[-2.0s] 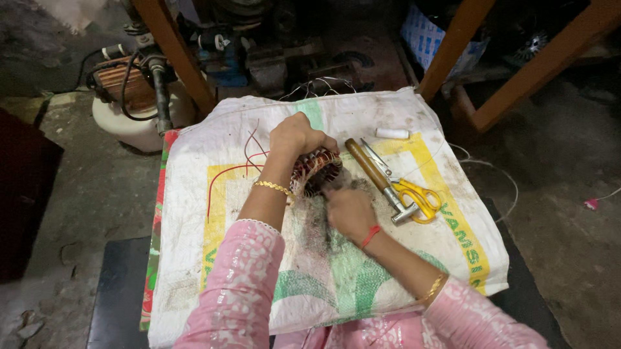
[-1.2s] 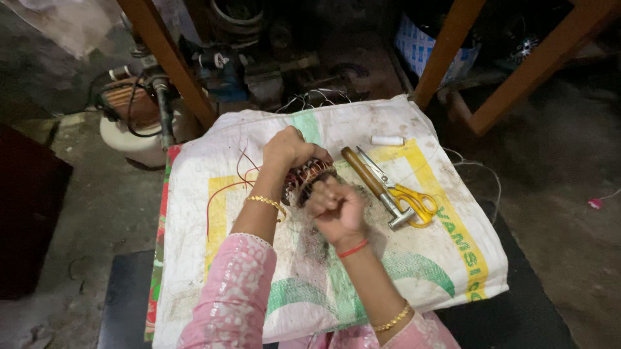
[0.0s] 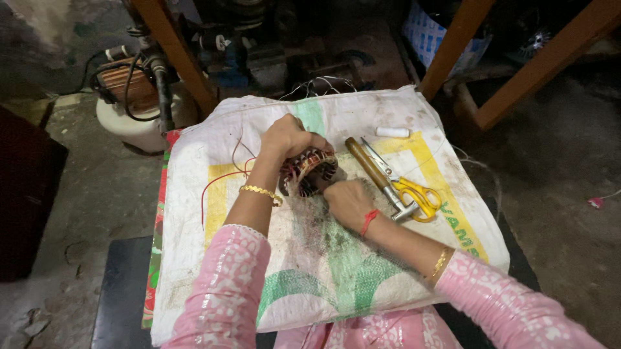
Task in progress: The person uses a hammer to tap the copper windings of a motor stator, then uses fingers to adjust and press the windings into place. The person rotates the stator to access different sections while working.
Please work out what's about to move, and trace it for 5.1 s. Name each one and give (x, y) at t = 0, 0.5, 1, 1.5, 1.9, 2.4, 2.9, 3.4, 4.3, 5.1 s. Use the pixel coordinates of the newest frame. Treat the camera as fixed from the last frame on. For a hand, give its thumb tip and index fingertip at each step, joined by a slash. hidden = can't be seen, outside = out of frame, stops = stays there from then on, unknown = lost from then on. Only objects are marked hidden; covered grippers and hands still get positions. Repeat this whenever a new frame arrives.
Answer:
left hand: (328, 149)/(301, 145) (320, 154)/(301, 140) (338, 167)/(311, 139) (329, 153)/(316, 134) (333, 151)/(316, 138) (331, 150)/(314, 136) (332, 150)/(314, 137) (330, 152)/(315, 136) (327, 153)/(313, 135) (342, 147)/(317, 132)
right hand: (333, 198)/(335, 202) (297, 212)/(300, 192) (328, 210)/(323, 194) (330, 207)/(332, 183) (341, 191)/(337, 185) (318, 207)/(318, 200) (341, 191)/(334, 187) (315, 212)/(312, 199) (328, 202)/(321, 194) (329, 203)/(331, 179)

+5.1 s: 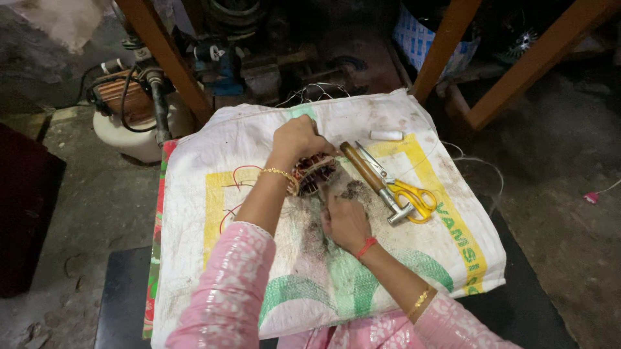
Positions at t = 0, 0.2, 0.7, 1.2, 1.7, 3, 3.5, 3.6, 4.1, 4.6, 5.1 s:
left hand: (336, 154)/(311, 140) (333, 153)/(310, 142) (330, 153)/(309, 141) (328, 153)/(308, 142) (329, 152)/(309, 142) (332, 148)/(306, 142) (343, 128)/(305, 130) (327, 116)/(297, 136) (305, 122)/(293, 143) (326, 139)/(291, 143) (320, 136)/(287, 137)
right hand: (325, 211)/(326, 186) (323, 205)/(326, 199) (311, 214)/(316, 212) (310, 191)/(320, 200) (319, 185)/(326, 191) (303, 215)/(295, 188) (331, 185)/(337, 191) (334, 192)/(333, 188) (364, 171)/(365, 150) (359, 175)/(347, 168) (417, 170)/(372, 160)

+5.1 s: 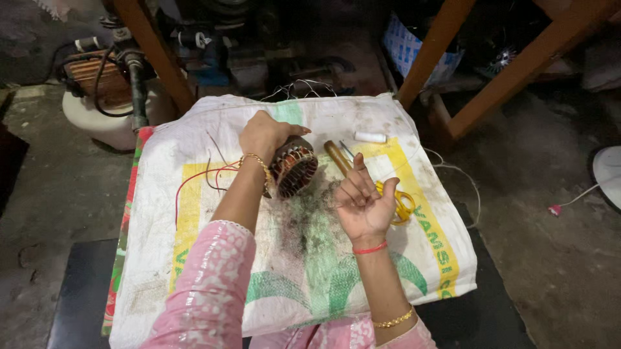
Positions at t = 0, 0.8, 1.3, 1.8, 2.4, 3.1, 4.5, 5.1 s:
right hand: (399, 171)/(357, 158) (406, 172)/(365, 165) (290, 245)/(283, 240) (294, 287)/(288, 282) (325, 225)/(325, 220) (314, 201)/(307, 182) (311, 194)/(313, 196) (315, 194)/(317, 197)

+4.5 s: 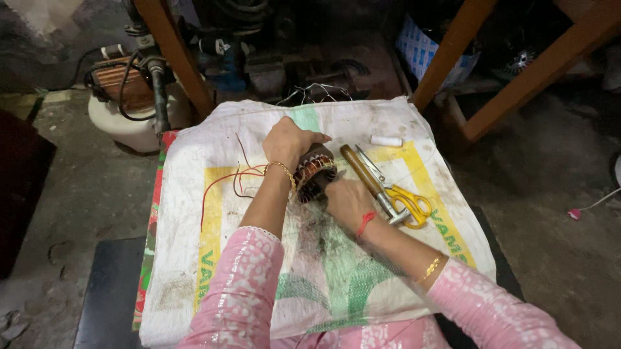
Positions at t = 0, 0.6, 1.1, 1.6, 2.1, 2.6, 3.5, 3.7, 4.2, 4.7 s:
left hand: (329, 138)/(294, 135) (329, 139)/(296, 135) (328, 138)/(294, 133) (328, 138)/(296, 137) (329, 137)/(297, 137) (329, 136)/(296, 137) (329, 138)/(300, 141) (329, 138)/(298, 140) (328, 127)/(295, 121) (314, 209)/(272, 190)
right hand: (330, 197)/(331, 199) (334, 196)/(335, 200) (317, 212)/(319, 207) (308, 214)/(311, 205) (330, 192)/(335, 199) (318, 207)/(321, 204) (318, 203)/(321, 203) (316, 203)/(320, 204) (332, 200)/(330, 196) (334, 204)/(325, 191)

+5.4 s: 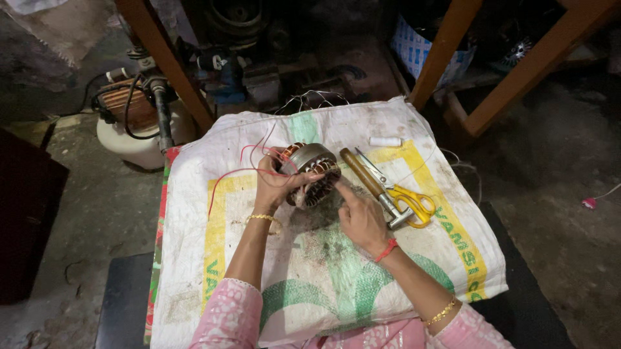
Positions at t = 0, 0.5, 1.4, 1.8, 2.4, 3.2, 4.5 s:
motor stator with copper windings: (308, 174) (298, 177) (296, 173) (295, 167) (302, 165) (306, 168) (298, 176)
left hand: (316, 177)/(297, 151) (305, 162)/(291, 156) (315, 148)/(292, 156) (318, 143)/(289, 152) (328, 121)/(297, 143) (320, 120)/(294, 147) (312, 135)/(290, 143)
right hand: (344, 207)/(339, 183) (338, 215)/(330, 190) (312, 200)/(315, 204) (299, 206)/(297, 193) (317, 191)/(320, 195) (314, 193)/(319, 199) (315, 208)/(315, 193)

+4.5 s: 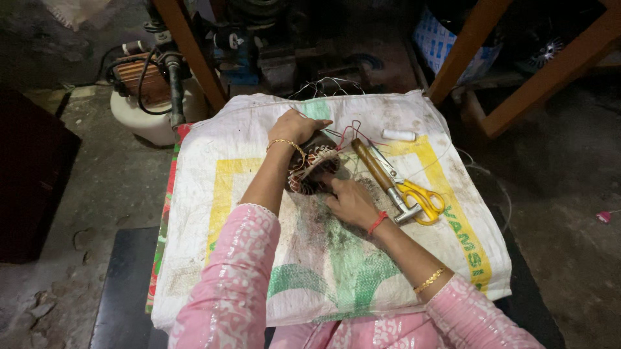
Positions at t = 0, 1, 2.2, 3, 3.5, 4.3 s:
left hand: (330, 123)/(306, 130) (333, 123)/(308, 130) (300, 115)/(293, 135) (328, 159)/(311, 111) (338, 152)/(310, 131) (334, 141)/(306, 132)
right hand: (327, 197)/(328, 182) (327, 194)/(322, 180) (320, 158)/(326, 174) (314, 141)/(307, 132) (335, 189)/(343, 180) (323, 179)/(344, 137)

